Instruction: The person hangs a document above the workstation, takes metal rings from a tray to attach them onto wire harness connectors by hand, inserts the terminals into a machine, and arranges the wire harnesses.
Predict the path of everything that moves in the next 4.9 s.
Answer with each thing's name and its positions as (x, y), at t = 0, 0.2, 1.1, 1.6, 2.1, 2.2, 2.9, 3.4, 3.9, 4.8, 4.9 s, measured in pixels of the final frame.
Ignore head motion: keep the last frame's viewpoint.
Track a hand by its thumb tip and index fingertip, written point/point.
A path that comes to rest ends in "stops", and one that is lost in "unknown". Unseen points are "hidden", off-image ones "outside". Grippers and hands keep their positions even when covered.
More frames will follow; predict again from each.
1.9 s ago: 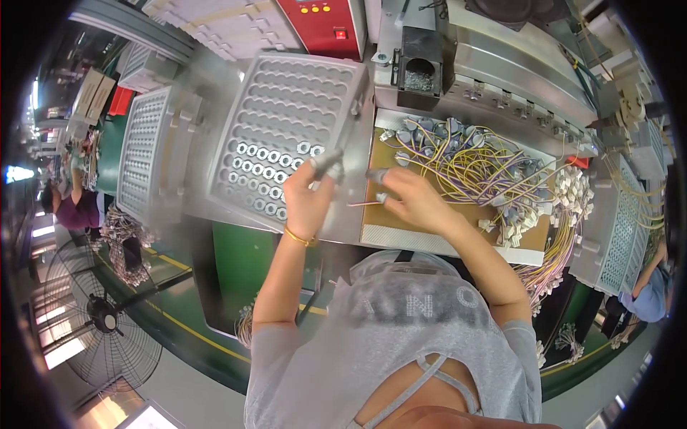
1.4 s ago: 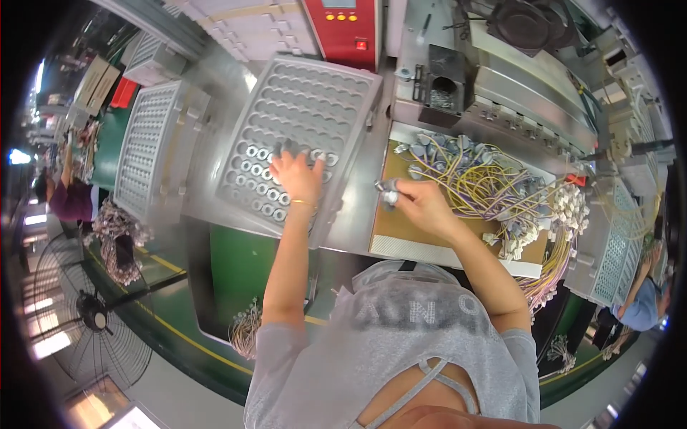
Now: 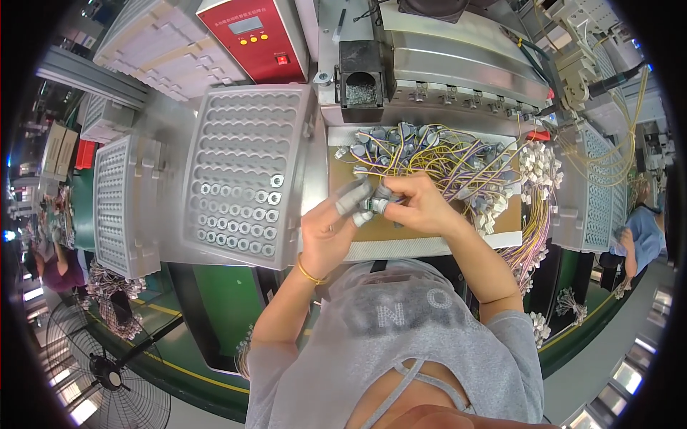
yellow and purple wire harness with gray connector: (395, 193) (396, 193) (400, 193) (387, 201) (404, 196) (397, 192) (429, 139) (419, 132) stops
metal ring: (366, 204) (366, 203) (370, 200) hidden hidden hidden (422, 110) hidden hidden hidden hidden
left hand: (363, 216)/(363, 186) (369, 221)/(368, 190) (368, 217)/(363, 184) (354, 209)/(355, 192) (372, 210)/(373, 192) (364, 199)/(369, 185) (348, 193)/(354, 173) (353, 191)/(361, 176) (371, 225)/(373, 212) (365, 220)/(370, 210) (365, 220)/(370, 210)
right hand: (384, 205)/(391, 203) (387, 202)/(395, 200) (390, 201)/(393, 196) (373, 219)/(379, 211) (393, 212)/(395, 206) (384, 203)/(385, 199) (433, 116)/(426, 118) (430, 119)/(435, 130) (407, 193)/(412, 188) (414, 116)/(419, 107) (415, 115)/(419, 108)

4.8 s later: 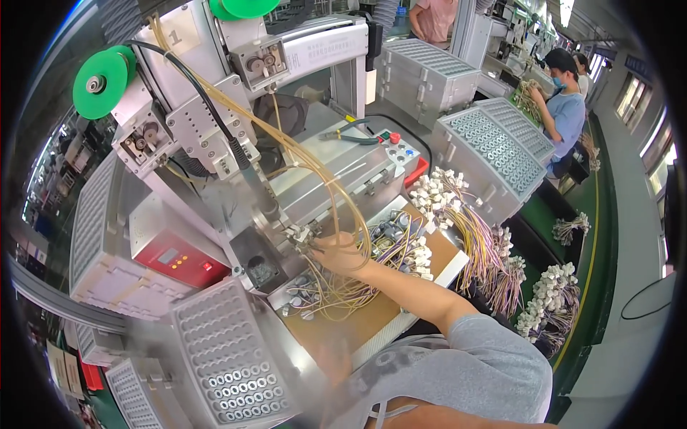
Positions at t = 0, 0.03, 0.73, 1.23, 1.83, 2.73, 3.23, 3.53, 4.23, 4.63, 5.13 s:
left hand: (340, 342)/(337, 332) (340, 341)/(337, 333) (337, 341)/(336, 333) (333, 342)/(330, 335) (332, 338)/(329, 329) (332, 338)/(326, 331) (325, 335)/(321, 327) (327, 335)/(318, 327) (333, 336)/(324, 328) stops
right hand: (312, 252)/(312, 243) (312, 252)/(312, 244) (344, 243)/(347, 236) (406, 162)/(404, 153) (433, 216)/(434, 209) (422, 236)/(425, 228) (420, 235)/(424, 228) (416, 233)/(421, 226) stops

